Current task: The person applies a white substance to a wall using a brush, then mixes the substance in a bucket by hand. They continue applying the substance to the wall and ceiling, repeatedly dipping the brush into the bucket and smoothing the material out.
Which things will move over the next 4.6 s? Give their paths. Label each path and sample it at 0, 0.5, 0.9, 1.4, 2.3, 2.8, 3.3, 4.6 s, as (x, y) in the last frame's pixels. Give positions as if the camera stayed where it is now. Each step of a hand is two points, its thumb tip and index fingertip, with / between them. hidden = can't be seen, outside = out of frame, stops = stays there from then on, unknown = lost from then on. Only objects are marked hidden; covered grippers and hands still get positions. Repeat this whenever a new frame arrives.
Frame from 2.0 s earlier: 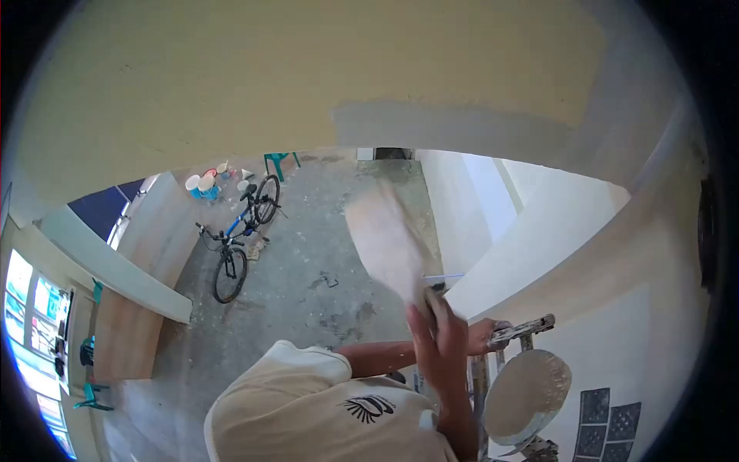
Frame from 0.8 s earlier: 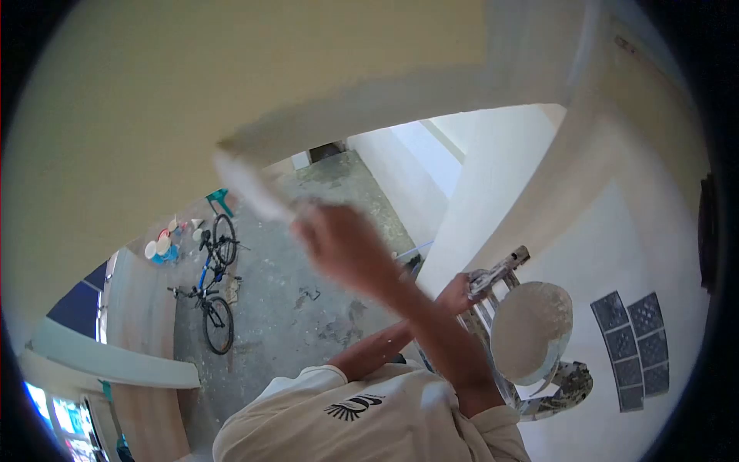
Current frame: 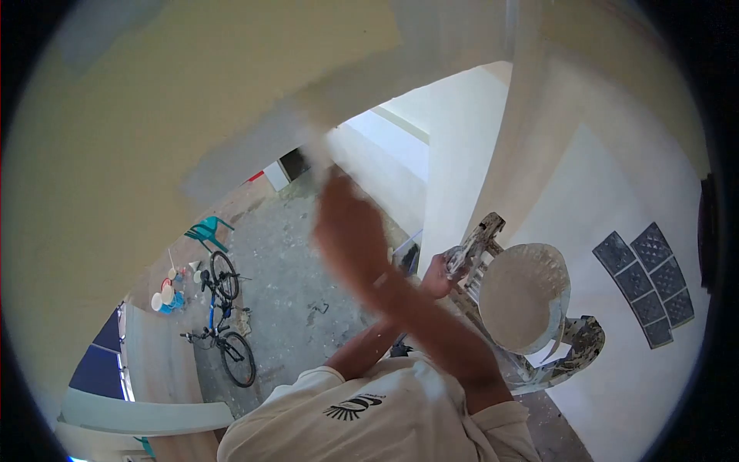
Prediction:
wide paint brush: (320, 150) (510, 220) (573, 296) (546, 288) (552, 282) (565, 281) (554, 296) (565, 266)
left hand: (465, 268)/(468, 261) (457, 266)/(457, 257) (465, 267)/(470, 258) (464, 269)/(469, 259) (487, 284)/(475, 239) (549, 295)/(556, 267) (540, 301)/(550, 283) (557, 280)/(562, 259)
right hand: (334, 206)/(343, 176) (523, 287)/(530, 269) (580, 333)/(588, 323) (568, 287)/(580, 275) (553, 272)/(566, 277) (562, 282)/(578, 274) (552, 310)/(565, 295) (565, 301)/(576, 292)

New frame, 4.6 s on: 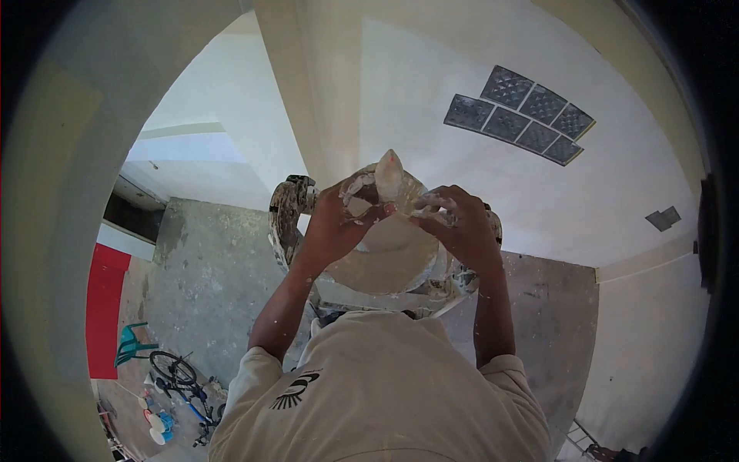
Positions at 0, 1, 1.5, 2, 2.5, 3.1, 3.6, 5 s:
wide paint brush: (393, 187) (410, 198) (417, 208) (417, 246) (411, 243) (408, 225) (400, 239) (410, 221)
left hand: (391, 210)/(383, 182) (417, 223)/(391, 183) (405, 226)/(395, 191) (399, 242)/(391, 198) (288, 275)/(301, 280) (288, 279)/(269, 260) (307, 275)/(295, 265) (307, 274)/(292, 264)
right hand: (418, 222)/(427, 202) (401, 230)/(403, 209) (396, 230)/(401, 213) (402, 253)/(400, 231) (421, 270)/(409, 252) (412, 228)/(419, 215) (408, 262)/(410, 244) (432, 232)/(442, 214)

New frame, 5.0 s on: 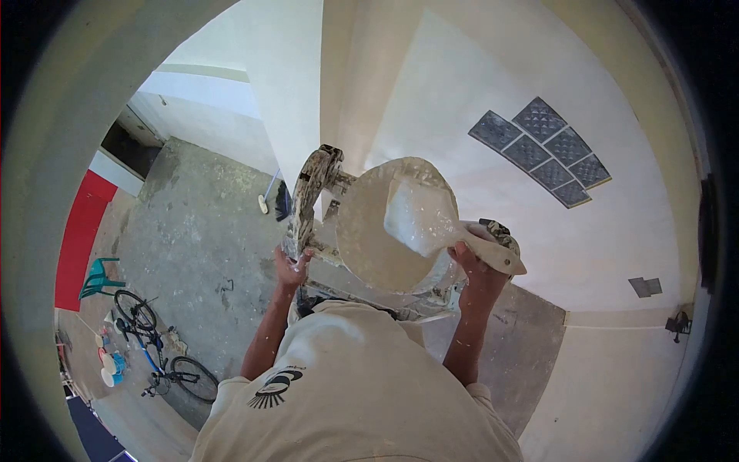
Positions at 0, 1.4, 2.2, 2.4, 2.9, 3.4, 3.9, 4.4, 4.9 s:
wide paint brush: (441, 228) (481, 178) hidden hidden hidden hidden hidden hidden hidden
left hand: (308, 250)/(293, 236) (319, 254)/(309, 227) (316, 251)/(310, 236) (316, 252)/(308, 228) (315, 251)/(311, 238) (317, 253)/(310, 236) (318, 254)/(307, 237) stops
right hand: (462, 244)/(473, 229) (519, 217)/(516, 199) unknown

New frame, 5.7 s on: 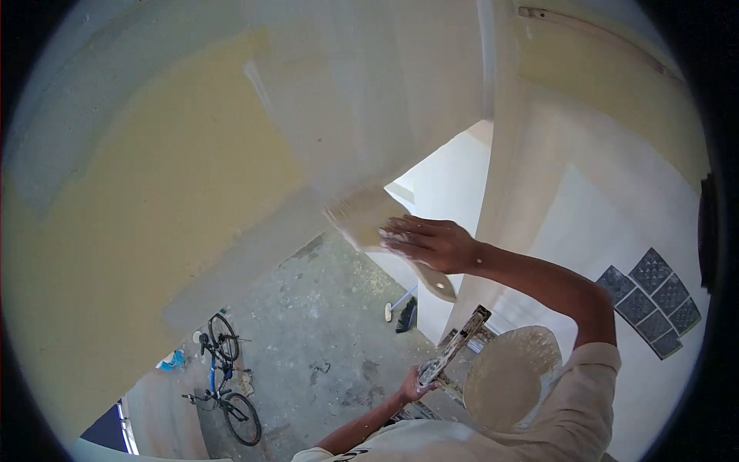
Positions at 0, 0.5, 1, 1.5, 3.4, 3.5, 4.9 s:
wide paint brush: (381, 229) (388, 2) (390, 224) hidden hidden (395, 17) (423, 147)
right hand: (407, 251)/(387, 238) (345, 13)/outside (408, 240)/(388, 223) unknown

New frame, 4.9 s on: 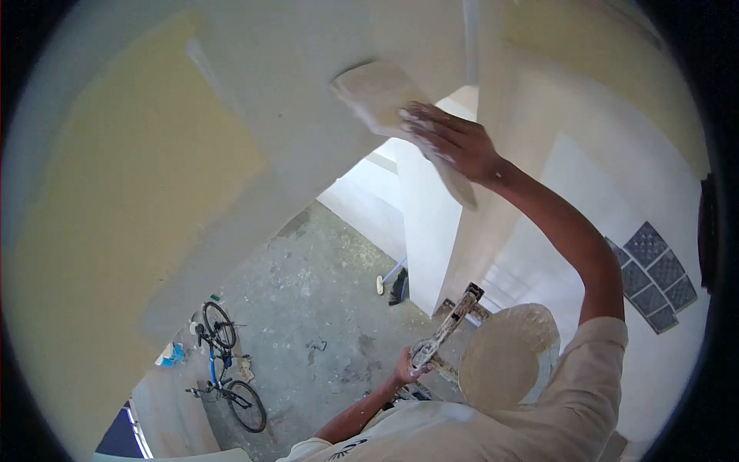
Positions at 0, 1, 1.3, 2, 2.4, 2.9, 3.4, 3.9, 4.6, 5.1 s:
wide paint brush: (398, 113) outside (359, 38) outside (408, 156) outside outside outside (343, 214) outside
right hand: (425, 147)/(407, 129) outside (392, 58)/(370, 27) outside (430, 174)/(407, 158) outside outside unknown

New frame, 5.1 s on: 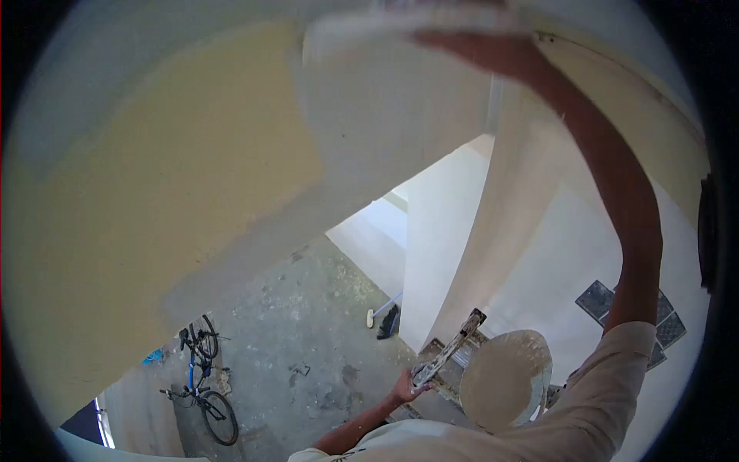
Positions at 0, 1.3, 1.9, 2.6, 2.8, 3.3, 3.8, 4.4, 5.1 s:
wide paint brush: (398, 21) (409, 180) (430, 65) (383, 215) (389, 251) (410, 49) (414, 214) (416, 110) (506, 9)
right hand: (424, 35)/(401, 11) (416, 195)/(403, 175) (428, 83)/(428, 56) (409, 243)/(388, 229) (416, 277)/(395, 265) (415, 64)/(401, 32) (437, 238)/(412, 227) (438, 130)/(419, 108) (466, 5)/outside

